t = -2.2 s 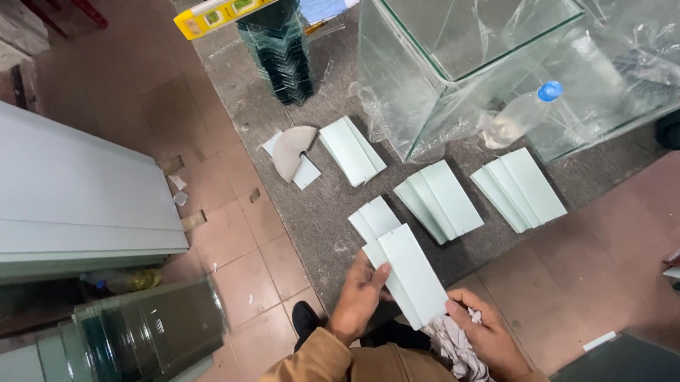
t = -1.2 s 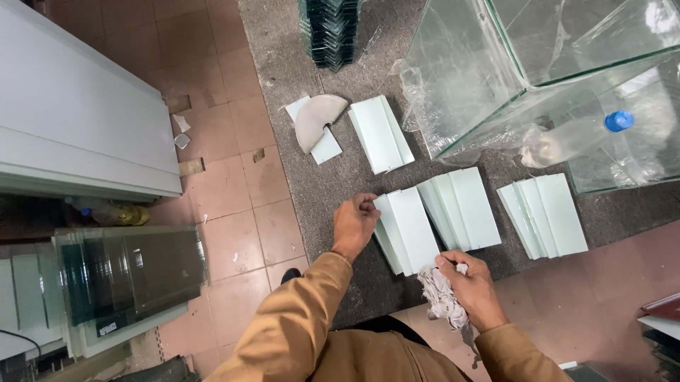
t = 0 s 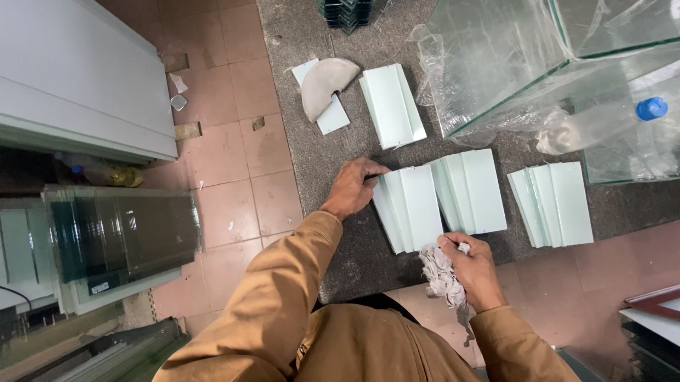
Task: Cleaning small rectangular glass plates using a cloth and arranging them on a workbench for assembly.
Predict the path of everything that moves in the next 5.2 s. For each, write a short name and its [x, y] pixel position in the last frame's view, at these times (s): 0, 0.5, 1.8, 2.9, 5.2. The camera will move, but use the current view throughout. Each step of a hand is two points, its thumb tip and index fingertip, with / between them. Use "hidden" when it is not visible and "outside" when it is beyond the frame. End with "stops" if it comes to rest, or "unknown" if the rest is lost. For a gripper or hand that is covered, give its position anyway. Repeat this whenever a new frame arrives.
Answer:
crumpled white cloth: [442, 275] [440, 273] [439, 274] [441, 293] hidden
right hand: [444, 240]/[444, 241] [439, 241]/[439, 242] [438, 238]/[440, 236] [433, 259]/[441, 245] unknown

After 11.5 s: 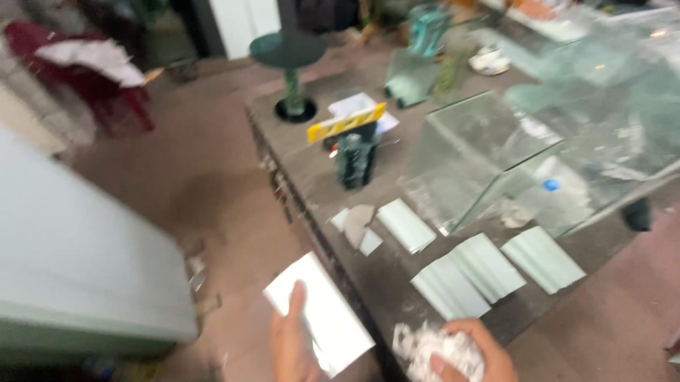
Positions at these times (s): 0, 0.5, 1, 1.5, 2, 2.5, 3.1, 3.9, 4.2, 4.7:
crumpled white cloth: [438, 352] [385, 314] [379, 378] outside outside [507, 370] [506, 345] [498, 347] stops
bunch of pale rectangular glass plates: [320, 313] [355, 337] [340, 367] [378, 351] [451, 352] [444, 315] [448, 305] stops
left hand: [338, 289]/[318, 261] [343, 302]/[350, 300] [341, 330]/[344, 343] [369, 310]/[376, 307] [440, 324]/[441, 321] [432, 294]/[424, 285] [415, 291]/[418, 278] [407, 293]/[415, 276] [408, 291]/[416, 274] [414, 286]/[416, 275]
right hand: [423, 376]/[424, 354] [379, 314]/[379, 297] outside/[383, 371] [471, 367]/[486, 381] [502, 381]/outside [496, 332]/[489, 332] [493, 318]/[489, 312] [486, 317]/[483, 311] stops

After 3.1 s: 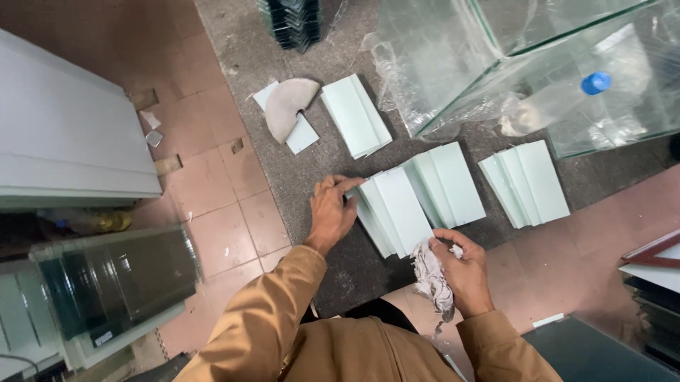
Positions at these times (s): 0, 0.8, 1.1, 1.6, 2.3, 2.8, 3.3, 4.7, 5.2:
crumpled white cloth: [431, 277] [425, 275] [424, 274] [424, 279] [424, 280] [426, 283] [418, 325] [406, 287] [350, 315]
bunch of pale rectangular glass plates: hidden hidden hidden hidden hidden hidden hidden [394, 214] [324, 251]
bunch of pale rectangular glass plates: [397, 211] [395, 211] [394, 210] [396, 211] [398, 211] [400, 208] [400, 208] [402, 207] [334, 245]
left hand: [353, 200]/[361, 185] [346, 198]/[360, 180] [346, 197]/[361, 178] [353, 193]/[360, 180] [361, 196]/[361, 180] [362, 196]/[360, 179] [369, 184]/[350, 167] [385, 181]/[384, 165] [313, 223]/[309, 210]
right hand: [429, 247]/[429, 238] [425, 242]/[424, 234] [424, 243]/[424, 234] [423, 244]/[424, 232] [425, 244]/[425, 232] [426, 250]/[428, 235] [418, 288]/[434, 263] [406, 248]/[412, 258] [348, 270]/[366, 274]

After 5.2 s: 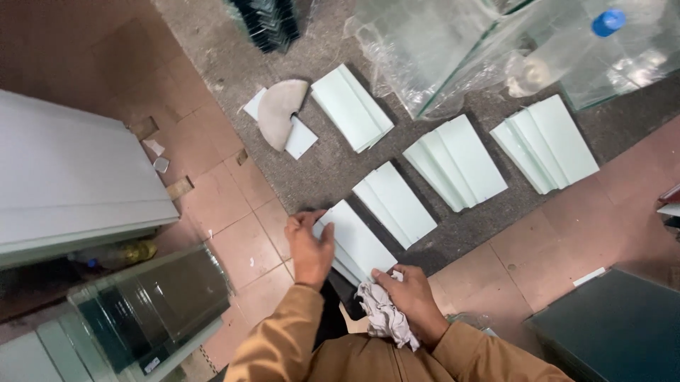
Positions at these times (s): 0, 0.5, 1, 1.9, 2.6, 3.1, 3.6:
crumpled white cloth: [385, 312] [435, 294] [429, 288] [431, 292] hidden hidden hidden
left hand: [331, 225]/[324, 212] [338, 200]/[341, 183] [351, 189]/[361, 174] [361, 201]/[360, 176] [367, 200]/[359, 171] [369, 202]/[364, 179] [369, 203]/[364, 181]
right hand: [374, 268]/[393, 268] [416, 260]/[449, 228] [410, 247]/[436, 216] [410, 253]/[437, 224] [418, 260]/[449, 230] unknown

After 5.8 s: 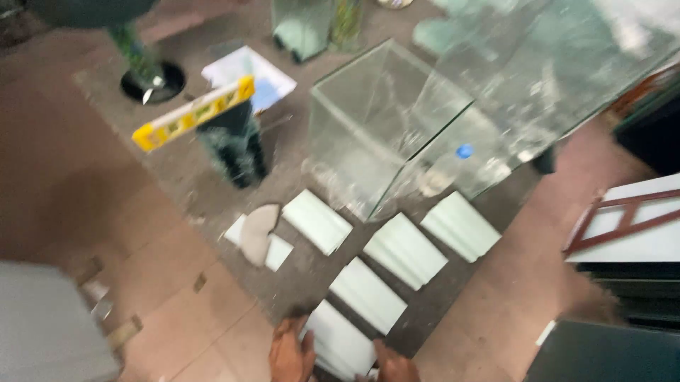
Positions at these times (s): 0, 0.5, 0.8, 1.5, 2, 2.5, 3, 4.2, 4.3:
crumpled white cloth: hidden [417, 380] [416, 360] [414, 353] [416, 356] [426, 362] [413, 371] [403, 369] [403, 369]
bunch of pale rectangular glass plates: [341, 340] [377, 307] [377, 292] stops
left hand: [309, 337]/[310, 320] [329, 289]/[344, 277] [326, 278]/[347, 263] [332, 274]/[346, 258] [343, 277]/[341, 258] [343, 279]/[337, 261] stops
right hand: outside/[376, 340] [392, 346]/[405, 328] [393, 326]/[409, 306] [395, 318]/[411, 296] [392, 319]/[411, 294] [414, 332]/[415, 304] [393, 339]/[399, 328] [395, 334]/[392, 334] [395, 334]/[393, 335]

